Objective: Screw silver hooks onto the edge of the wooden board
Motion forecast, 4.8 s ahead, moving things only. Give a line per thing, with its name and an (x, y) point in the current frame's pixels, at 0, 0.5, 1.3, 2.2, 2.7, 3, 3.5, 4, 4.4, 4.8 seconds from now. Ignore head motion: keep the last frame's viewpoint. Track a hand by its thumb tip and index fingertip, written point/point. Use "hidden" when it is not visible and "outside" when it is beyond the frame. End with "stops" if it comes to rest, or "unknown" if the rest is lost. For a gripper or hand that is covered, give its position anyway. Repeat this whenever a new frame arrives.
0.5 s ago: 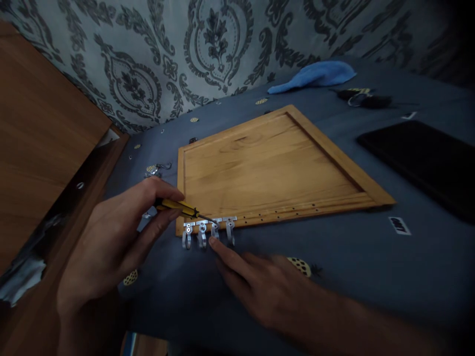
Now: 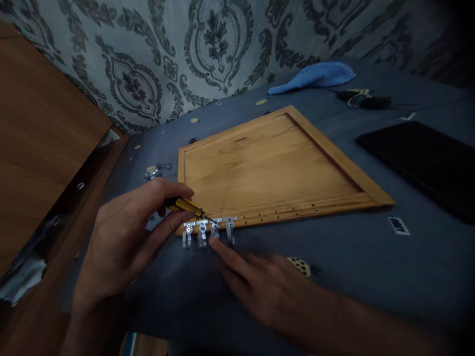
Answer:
yellow and black screwdriver: (194, 210) (194, 211) (195, 211) (172, 188) (171, 205) (174, 205) (185, 205) (191, 204) (148, 186) (200, 195)
left hand: (189, 209)/(191, 199) (202, 214)/(186, 206) (188, 209)/(197, 203) (166, 183)/(166, 178) (165, 194)/(170, 191) (170, 196)/(173, 193) (189, 203)/(193, 182) (196, 202)/(203, 181) (151, 174)/(145, 159) (193, 185)/(182, 184)
right hand: (242, 274)/(221, 267) (242, 274)/(218, 264) (240, 276)/(220, 266) (227, 297)/(210, 289) (228, 295)/(209, 285) (227, 293)/(209, 286) (227, 295)/(210, 285) (228, 294)/(212, 286) (231, 296)/(213, 287) (231, 293)/(211, 282)

